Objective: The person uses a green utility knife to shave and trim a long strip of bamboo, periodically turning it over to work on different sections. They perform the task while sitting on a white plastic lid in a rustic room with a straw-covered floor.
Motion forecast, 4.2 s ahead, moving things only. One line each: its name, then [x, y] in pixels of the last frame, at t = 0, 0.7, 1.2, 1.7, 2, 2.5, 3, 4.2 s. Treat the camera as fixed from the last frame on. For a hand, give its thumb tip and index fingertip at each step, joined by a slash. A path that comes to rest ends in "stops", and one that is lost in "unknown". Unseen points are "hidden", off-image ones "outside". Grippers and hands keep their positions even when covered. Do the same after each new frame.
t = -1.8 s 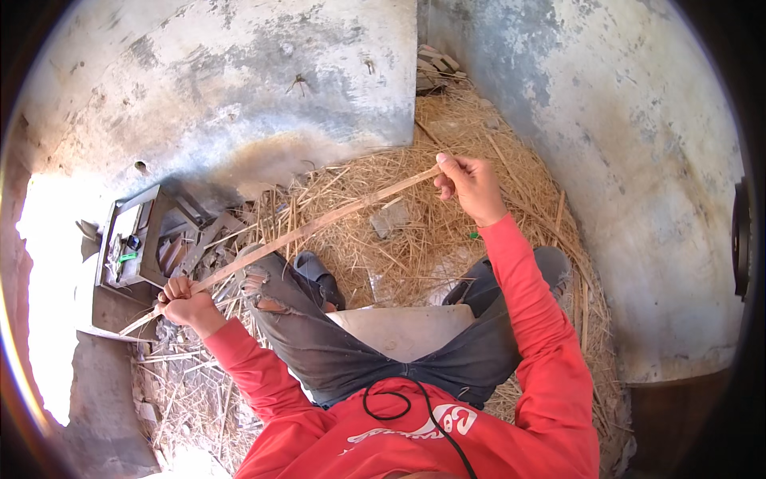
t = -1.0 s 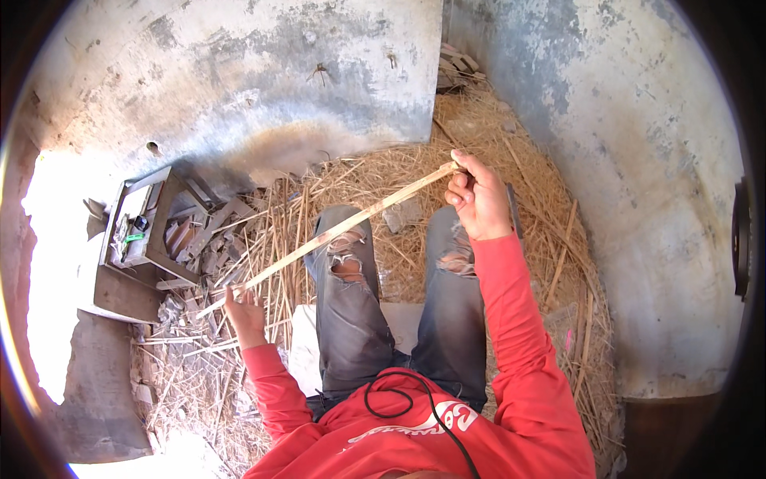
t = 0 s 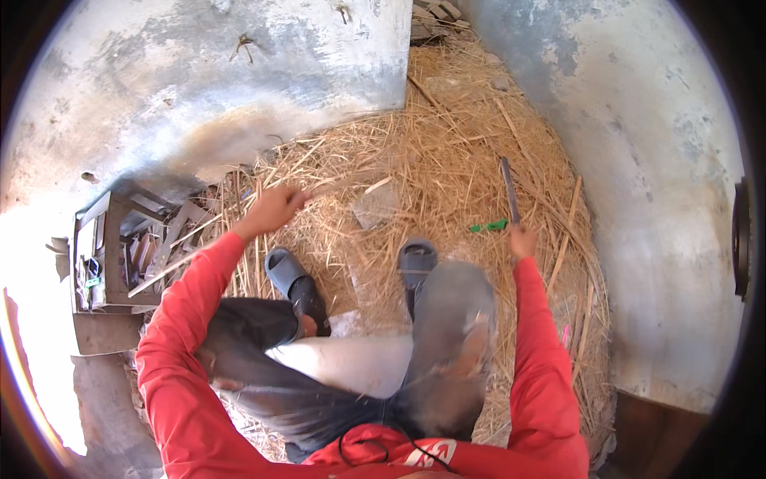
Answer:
long bamboo strip: [278, 206] [297, 244] [303, 239] [304, 241] [306, 240] [303, 240] [301, 237] [272, 209]
long machete with a pale handle: [511, 200] [509, 206] [419, 224] [412, 234] [411, 236] [406, 231] [407, 209] [527, 246]
left hand: [308, 194]/[299, 208] [323, 231]/[317, 235] [328, 227]/[321, 234] [328, 228]/[320, 233] [330, 226]/[321, 232] [325, 224]/[316, 227] [324, 225]/[315, 229] [303, 203]/[289, 208]
right hand: [508, 225]/[511, 231] [519, 246]/[526, 238] [434, 266]/[437, 267] [426, 273]/[434, 277] [422, 272]/[428, 276] [418, 267]/[425, 272] [414, 253]/[422, 259] [506, 276]/[518, 267]

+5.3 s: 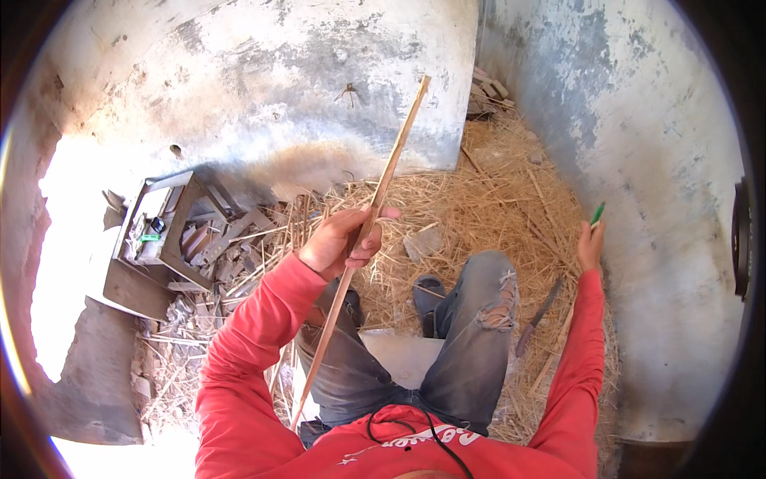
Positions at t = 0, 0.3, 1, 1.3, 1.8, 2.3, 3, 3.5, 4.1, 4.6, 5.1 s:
long bamboo strip: [364, 235] [382, 244] [400, 234] [394, 232] [405, 237] [408, 230] [413, 229] [385, 226] [393, 233] [416, 224] [473, 186]
green utility knife: [596, 217] [493, 151] [450, 156] [444, 160] [465, 155] [497, 145] [521, 145] [537, 176] [512, 210] [448, 181] [523, 158]
left hand: [367, 206]/[395, 216] [388, 200]/[416, 209] [409, 243]/[413, 243] [402, 239]/[407, 239] [410, 244]/[418, 245] [401, 234]/[418, 241] [406, 248]/[410, 258] [386, 226]/[394, 236] [393, 231]/[403, 241] [408, 240]/[421, 237] [419, 259]/[421, 255]
right hand: [587, 223]/[591, 219] [474, 161]/[473, 166] [432, 165]/[432, 173] [426, 171]/[426, 177] [444, 162]/[446, 172] [476, 145]/[477, 154] [504, 139]/[502, 145] [528, 179]/[548, 165] [513, 222]/[525, 213] [428, 188]/[428, 191] [507, 142]/[506, 144]

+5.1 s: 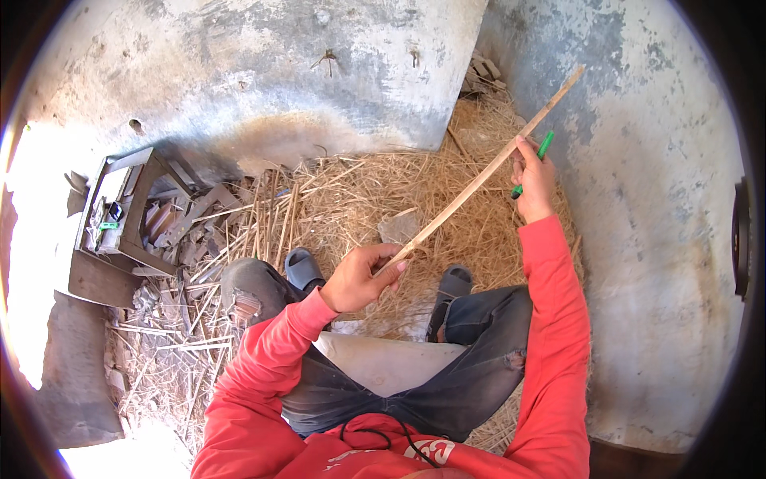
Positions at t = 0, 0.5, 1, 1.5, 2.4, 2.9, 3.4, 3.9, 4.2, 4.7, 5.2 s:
long bamboo strip: [475, 184] [352, 77] [247, 187] [330, 271] [357, 252] [347, 276] [357, 258] [356, 271] [356, 269] [360, 262] [361, 273]
green utility knife: [537, 159] [439, 201] [420, 216] [446, 182] [407, 212] [409, 215] [410, 218] [421, 194] [407, 224] [405, 229] [445, 175]
left hand: [403, 267]/[405, 260] [371, 204]/[367, 177] [344, 214]/[338, 184] [352, 264]/[352, 259] [379, 231]/[381, 228] [360, 262]/[373, 265] [371, 242]/[382, 236] [370, 260]/[374, 253] [369, 259]/[371, 252] [368, 247]/[388, 245] [368, 261]/[386, 259]
right hand: [520, 136]/[517, 137] [416, 212]/[419, 208] [414, 232]/[413, 218] [423, 186]/[432, 193] [396, 212]/[420, 222] [529, 137]/[531, 168] [395, 219]/[425, 234] [406, 204]/[434, 219] [394, 229]/[423, 234] [392, 229]/[412, 232] [422, 181]/[444, 212]

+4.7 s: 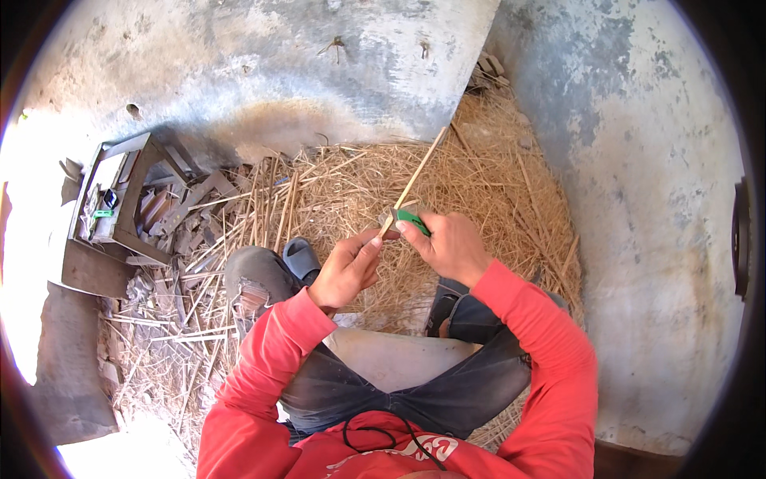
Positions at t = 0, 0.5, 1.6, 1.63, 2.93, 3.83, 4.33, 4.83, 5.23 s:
green utility knife: [415, 222] [456, 169] [476, 165] [466, 171] [443, 193] [409, 224] [431, 197] [449, 173] [444, 199]
left hand: [378, 238]/[397, 237] [377, 254]/[395, 251] [390, 255]/[407, 249] [389, 255]/[406, 248] [380, 243]/[394, 234] [381, 249]/[379, 226] [377, 258]/[374, 240] stops
right hand: [404, 221]/[421, 224] [434, 174]/[453, 205] [463, 165]/[472, 183] [457, 171]/[467, 189] [429, 194]/[432, 220] [398, 226]/[413, 231] [481, 160]/[486, 193] [438, 174]/[447, 191] [443, 200]/[450, 216]

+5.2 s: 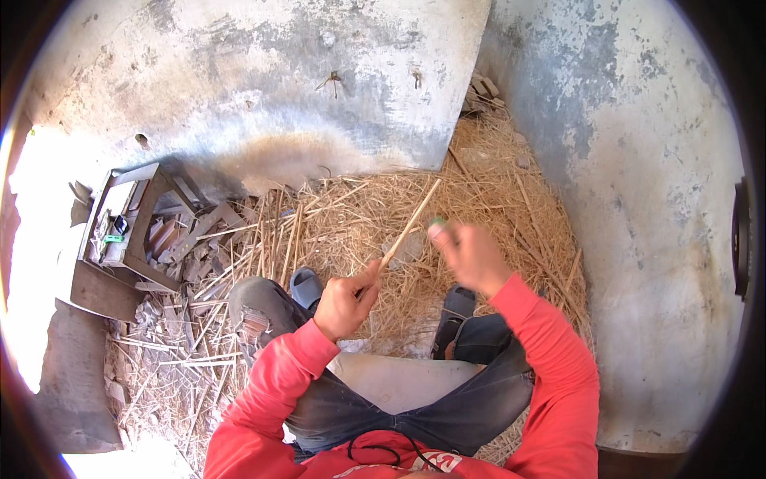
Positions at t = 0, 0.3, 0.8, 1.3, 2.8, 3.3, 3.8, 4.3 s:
green utility knife: [440, 225] [423, 226] [451, 217] [430, 230] hidden [419, 240] [444, 210] [470, 200]
right hand: [438, 226]/[447, 242] [423, 221]/[441, 246] [426, 223]/[442, 226] [408, 247]/[412, 245] [486, 167]/[489, 200] [411, 243]/[430, 256] [430, 212]/[443, 222] [463, 200]/[466, 215]

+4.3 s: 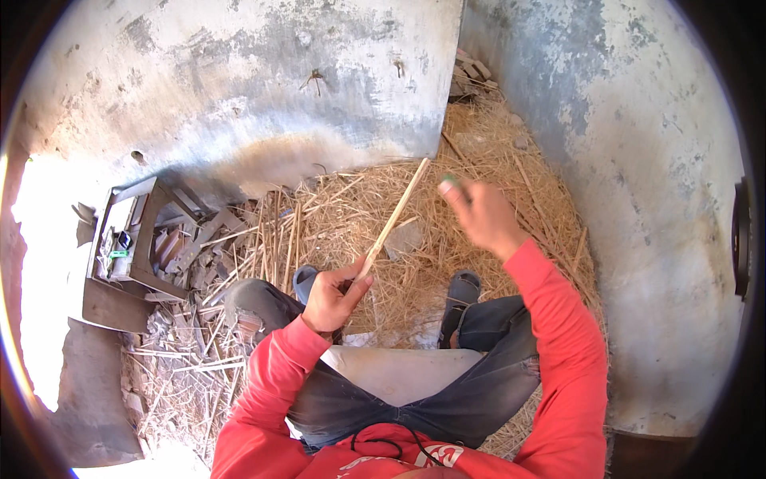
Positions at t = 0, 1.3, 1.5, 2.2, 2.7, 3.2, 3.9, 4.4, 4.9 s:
green utility knife: [455, 184] [432, 203] [424, 205] [444, 186] [422, 229] [422, 220] [400, 248] [485, 156] [453, 189]
left hand: [369, 285]/[366, 263] [375, 286]/[370, 265] [372, 287]/[367, 268] [368, 277]/[382, 267] [363, 271]/[387, 271] [364, 272]/[379, 268] [373, 285]/[381, 275] [370, 286]/[382, 281] [379, 297]/[388, 282]
right hand: [446, 185]/[454, 200] [414, 209]/[435, 219] [420, 204]/[438, 217] [424, 192]/[442, 216] [405, 231]/[427, 244] [402, 226]/[416, 234] [385, 256]/[410, 261] [479, 155]/[476, 174] [440, 185]/[457, 201]

